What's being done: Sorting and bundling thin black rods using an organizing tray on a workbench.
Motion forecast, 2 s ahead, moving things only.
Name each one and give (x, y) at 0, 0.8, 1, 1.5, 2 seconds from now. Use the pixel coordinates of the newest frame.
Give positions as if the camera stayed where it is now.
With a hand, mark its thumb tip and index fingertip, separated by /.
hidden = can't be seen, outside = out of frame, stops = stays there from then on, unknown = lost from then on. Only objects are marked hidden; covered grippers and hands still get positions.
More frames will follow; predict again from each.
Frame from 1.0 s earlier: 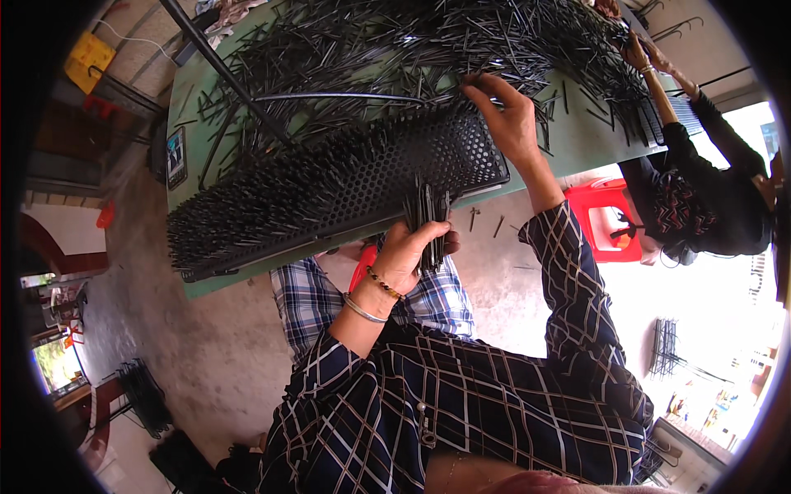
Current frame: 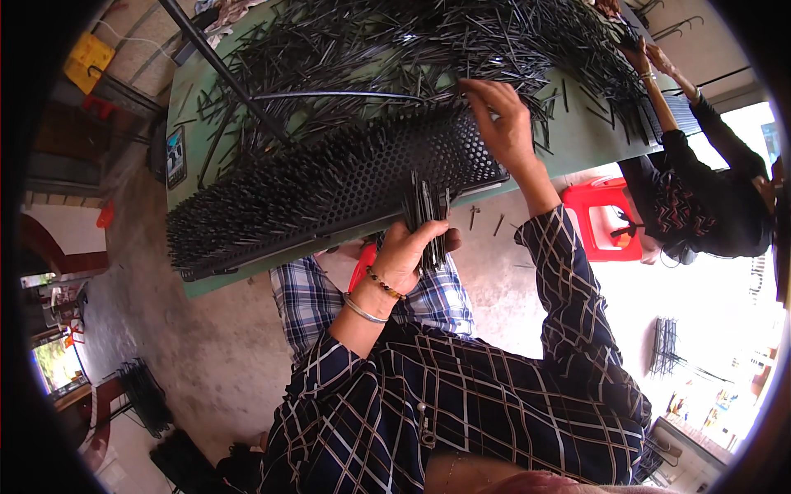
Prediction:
bundle of thin black rods: (428, 225) (426, 208) (423, 209) (414, 216) (424, 218)
single thin black rod: hidden (449, 198) (447, 194) (463, 154) (485, 95)
left hand: (444, 224)/(448, 222) (444, 209)/(448, 200) (443, 210)/(446, 200) (434, 208)/(437, 201) (441, 219)/(441, 210)
right hand: (470, 97)/(464, 83) (448, 176)/(448, 181) (448, 168)/(446, 173) (482, 122)/(478, 121) (501, 79)/(502, 74)

